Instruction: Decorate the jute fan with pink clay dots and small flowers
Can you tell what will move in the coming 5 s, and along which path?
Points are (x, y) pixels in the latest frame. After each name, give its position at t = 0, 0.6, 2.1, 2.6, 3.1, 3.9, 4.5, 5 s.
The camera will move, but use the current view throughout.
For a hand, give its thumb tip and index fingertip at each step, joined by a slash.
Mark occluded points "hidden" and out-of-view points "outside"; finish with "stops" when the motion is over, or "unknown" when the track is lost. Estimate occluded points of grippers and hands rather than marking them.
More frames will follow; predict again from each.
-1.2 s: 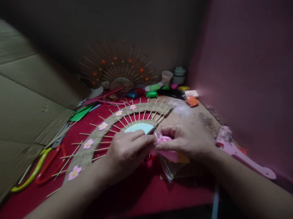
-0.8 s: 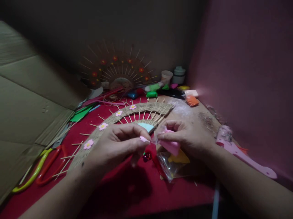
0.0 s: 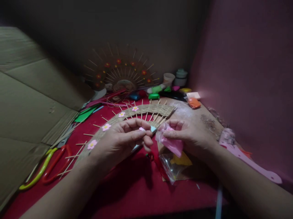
plastic packet of pink clay: (171, 142) (168, 148) (171, 151) (173, 139) (175, 132) (179, 130) (176, 132) (174, 132)
small pink clay bit: (142, 130) (152, 140) (153, 143) (140, 128) (127, 115) (129, 123) hidden hidden
left hand: (147, 132)/(150, 128) (155, 140)/(158, 141) (155, 143)/(154, 145) (139, 127)/(139, 126) (135, 117)/(132, 116) (136, 128)/(136, 121) (113, 121)/(113, 116) (105, 125)/(106, 125)
right hand: (163, 135)/(160, 131) (158, 145)/(151, 139) (159, 148)/(161, 146) (164, 130)/(164, 130) (166, 123)/(166, 122) (169, 122)/(172, 123) (168, 124)/(169, 123) (167, 125)/(169, 124)

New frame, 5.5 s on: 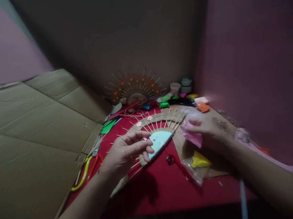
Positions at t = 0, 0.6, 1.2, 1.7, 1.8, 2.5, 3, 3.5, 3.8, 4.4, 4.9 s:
small pink clay bit: (145, 139) hidden hidden hidden hidden (162, 135) hidden hidden hidden hidden hidden
left hand: (150, 143)/(150, 136) (156, 135)/(156, 135) (168, 135)/(170, 135) (159, 133)/(167, 140) (162, 135)/(169, 138) (165, 134)/(166, 134) (161, 132)/(162, 130) (160, 134)/(159, 136) stops

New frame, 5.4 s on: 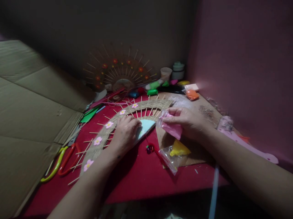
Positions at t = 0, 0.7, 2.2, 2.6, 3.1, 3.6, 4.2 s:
plastic packet of pink clay: (172, 126) (171, 127) (165, 133) (167, 134) stops
left hand: (139, 124)/(140, 127) (138, 124)/(139, 127) (155, 134)/(156, 129) (157, 137)/(160, 133) (159, 137)/(159, 134) (157, 134)/(156, 136) (152, 136)/(157, 134)
right hand: (162, 124)/(165, 119) (161, 123)/(162, 119) (159, 135)/(149, 119) (158, 137)/(149, 120) (156, 128)/(150, 125) (157, 127)/(156, 129) (156, 128)/(153, 128)

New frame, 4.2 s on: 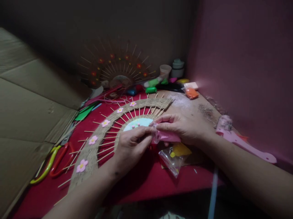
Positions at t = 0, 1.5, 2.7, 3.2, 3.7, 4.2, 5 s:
plastic packet of pink clay: (167, 134) (168, 129) (167, 130) (165, 132) (165, 134) (167, 127) (166, 129)
left hand: (151, 135)/(156, 133) (143, 125)/(144, 120) (151, 132)/(151, 130) (151, 133)/(153, 132) (154, 135)/(158, 136) (141, 126)/(139, 128) (144, 125)/(146, 125)
right hand: (155, 127)/(151, 127) (157, 119)/(157, 121) (157, 121)/(156, 121) (155, 125)/(153, 126) (153, 127)/(152, 126) (157, 120)/(157, 119) (154, 123)/(156, 121)

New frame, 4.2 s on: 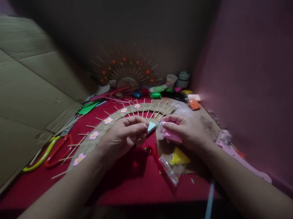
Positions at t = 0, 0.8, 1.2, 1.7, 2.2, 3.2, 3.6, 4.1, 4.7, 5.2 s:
small pink clay bit: hidden hidden hidden hidden (139, 123) hidden hidden hidden hidden (127, 107)
left hand: (148, 128)/(145, 129) (149, 127)/(151, 127) (146, 127)/(148, 123) (144, 121)/(146, 123) (140, 116)/(142, 122) (153, 140)/(150, 137) (149, 126)/(153, 134) (149, 127)/(153, 136) (146, 123)/(147, 131) (130, 112)/(129, 112)

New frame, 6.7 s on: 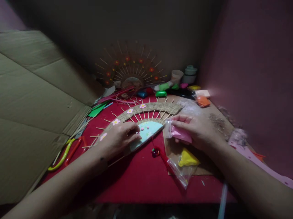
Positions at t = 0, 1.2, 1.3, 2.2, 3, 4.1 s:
left hand: (140, 136)/(138, 136) (139, 134)/(137, 135) (140, 135)/(137, 136) (148, 134)/(150, 134) (170, 140)/(170, 141) (168, 132)/(169, 130)
right hand: (171, 122)/(170, 122) (170, 123)/(170, 123) (170, 123)/(170, 124) (173, 122)/(171, 123) (172, 127)/(168, 125) (171, 127)/(173, 130)

